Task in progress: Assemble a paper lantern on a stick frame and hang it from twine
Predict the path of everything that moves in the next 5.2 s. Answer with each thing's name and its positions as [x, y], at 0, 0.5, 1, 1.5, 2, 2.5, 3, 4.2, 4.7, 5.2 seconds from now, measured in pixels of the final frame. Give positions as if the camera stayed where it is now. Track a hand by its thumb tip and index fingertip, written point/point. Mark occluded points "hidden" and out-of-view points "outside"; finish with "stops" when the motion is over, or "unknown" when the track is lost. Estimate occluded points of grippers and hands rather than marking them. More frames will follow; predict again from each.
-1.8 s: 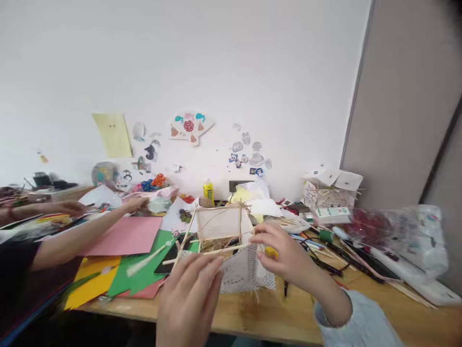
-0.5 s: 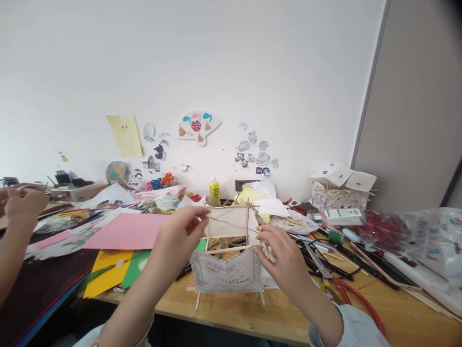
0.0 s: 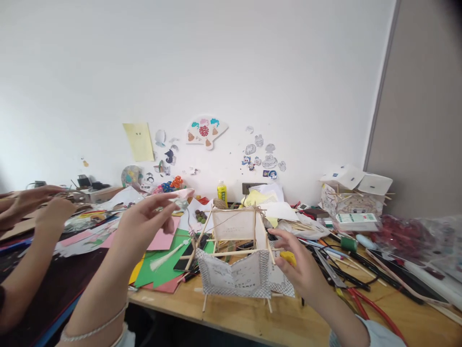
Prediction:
yellow hot glue gun: [289, 258] [289, 258] [289, 258] [289, 258] [289, 258] [289, 258] [289, 258] hidden [326, 226] [264, 237]
piece of twine: [225, 208] [224, 229] [230, 212] [251, 211] [233, 176] [257, 204] [254, 201] [256, 207] stops
left hand: [180, 205]/[178, 200] [178, 232]/[178, 232] [196, 210]/[195, 209] [136, 258]/[138, 257] [231, 151]/[241, 146] [224, 211]/[224, 199] [211, 242]/[208, 243] [204, 255]/[203, 253] [207, 252]/[206, 259] [210, 256]/[209, 262]
right hand: [275, 257]/[271, 233] [275, 262]/[270, 244] [274, 266]/[269, 248] [274, 268]/[271, 252] [250, 205]/[261, 176] [266, 187]/[269, 191] [252, 191]/[253, 193] unknown

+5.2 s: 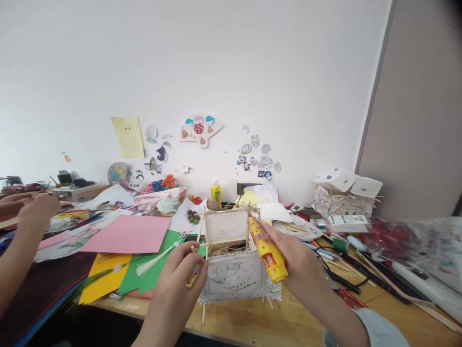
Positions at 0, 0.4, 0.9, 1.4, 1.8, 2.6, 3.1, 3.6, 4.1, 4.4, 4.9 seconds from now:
yellow hot glue gun: [266, 249] [277, 251] [252, 302] [234, 301] [233, 300] [252, 300] [264, 298] [264, 301] [273, 298] [281, 296] [288, 295]
left hand: [203, 262]/[201, 268] [201, 270]/[204, 269] [196, 279]/[205, 276] [196, 280]/[203, 280] [196, 280]/[204, 281] [210, 274]/[215, 268] [220, 284]/[226, 283] [220, 294]/[230, 285] [226, 292]/[234, 286] [235, 281]/[241, 272] [242, 280]/[247, 270]
right hand: [267, 248]/[260, 220] [281, 250]/[277, 221] [248, 319]/[256, 293] [236, 308]/[250, 302] [233, 305]/[250, 302] [256, 298]/[265, 302] [265, 298]/[269, 291] [265, 295]/[272, 300] [273, 292]/[282, 301] [279, 293]/[288, 301] [286, 293]/[290, 290]

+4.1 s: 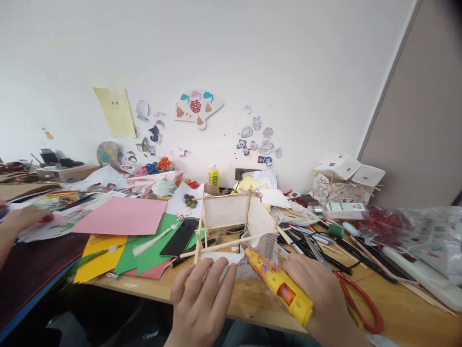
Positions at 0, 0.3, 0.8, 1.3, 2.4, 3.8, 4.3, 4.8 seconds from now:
yellow hot glue gun: [279, 283] [285, 281] [293, 280] [297, 281] [330, 277] [292, 270] stops
left hand: [227, 276]/[235, 269] [237, 265]/[242, 256] [244, 264]/[250, 255] [248, 269]/[253, 262] [243, 262]/[249, 257] [205, 250]/[207, 250] stops
right hand: [277, 276]/[284, 284] [283, 277]/[290, 285] [290, 278]/[292, 274] [293, 279]/[300, 282] [319, 271]/[325, 257] [275, 231]/[277, 237] [275, 230]/[277, 238] [278, 232]/[279, 240]

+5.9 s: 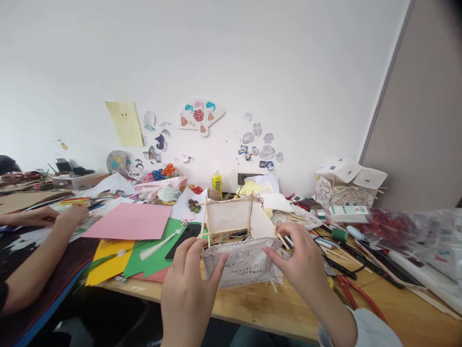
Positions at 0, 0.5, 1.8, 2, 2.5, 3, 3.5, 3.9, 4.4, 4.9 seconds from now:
yellow hot glue gun: [329, 282] [329, 282] [329, 282] [329, 282] [329, 282] [329, 282] [329, 282] [329, 282] [299, 265] [322, 241]
left hand: [220, 253]/[204, 241] [226, 245]/[203, 232] [201, 255]/[204, 244] [204, 256]/[208, 244] [209, 248]/[207, 247] [209, 247]/[207, 253] [211, 248]/[210, 246] [194, 248]/[202, 233] [203, 239]/[204, 236] [213, 244]/[213, 247]
right hand: [265, 241]/[277, 236] [258, 236]/[273, 228] [274, 238]/[269, 238] [270, 242]/[264, 240] [257, 239]/[255, 241] [223, 249]/[231, 242] [230, 231]/[237, 233] [316, 235]/[314, 235] [313, 278]/[301, 266] [326, 250]/[320, 232]

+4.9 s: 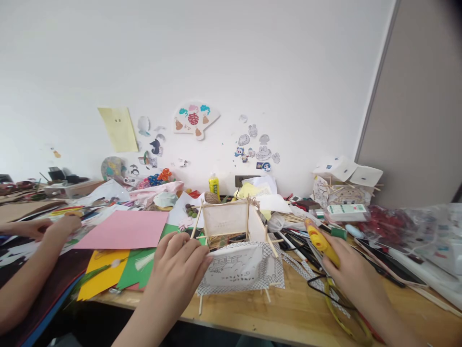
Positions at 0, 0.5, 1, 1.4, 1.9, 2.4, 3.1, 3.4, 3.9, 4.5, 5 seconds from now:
yellow hot glue gun: [320, 243] [303, 263] [302, 267] [301, 268] [317, 281] [317, 281] [317, 281] [317, 281] [317, 281] [317, 281] [299, 273]
left hand: [208, 251]/[209, 254] [242, 264]/[252, 251] [244, 245]/[249, 248] [222, 251]/[226, 242] [202, 261]/[195, 238] [203, 258]/[194, 242] [203, 260]/[194, 244] [203, 257]/[194, 243] [204, 260]/[194, 243] [197, 257]/[204, 244] [201, 251]/[199, 253]
right hand: [326, 252]/[319, 233] [317, 277]/[303, 258] [316, 279]/[302, 262] [314, 278]/[301, 261] [267, 284]/[266, 265] [254, 261]/[262, 261] [261, 250]/[265, 256] [260, 255]/[266, 262] [262, 251]/[264, 258] [288, 254]/[283, 253] [312, 282]/[301, 266]

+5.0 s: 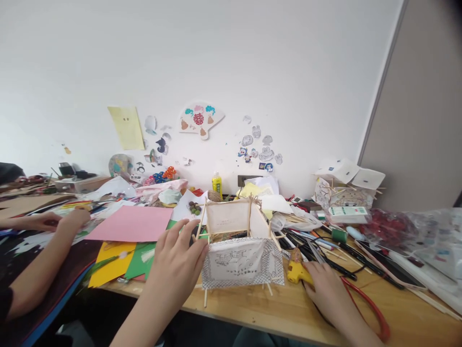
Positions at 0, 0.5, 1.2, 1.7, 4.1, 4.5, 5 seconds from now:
paper lantern on a stick frame: [237, 245] [236, 242] [230, 244] [234, 243] [231, 245] stops
yellow hot glue gun: [298, 271] [325, 238] [294, 224] hidden [241, 208] [222, 218] [223, 221]
left hand: [206, 243]/[204, 245] [202, 247]/[204, 251] [195, 261]/[200, 255] [200, 256]/[200, 243] [191, 257]/[196, 253] [188, 261]/[194, 259] [187, 259]/[193, 257]
right hand: [311, 280]/[301, 264] [326, 248]/[325, 234] [284, 232]/[280, 227] unknown

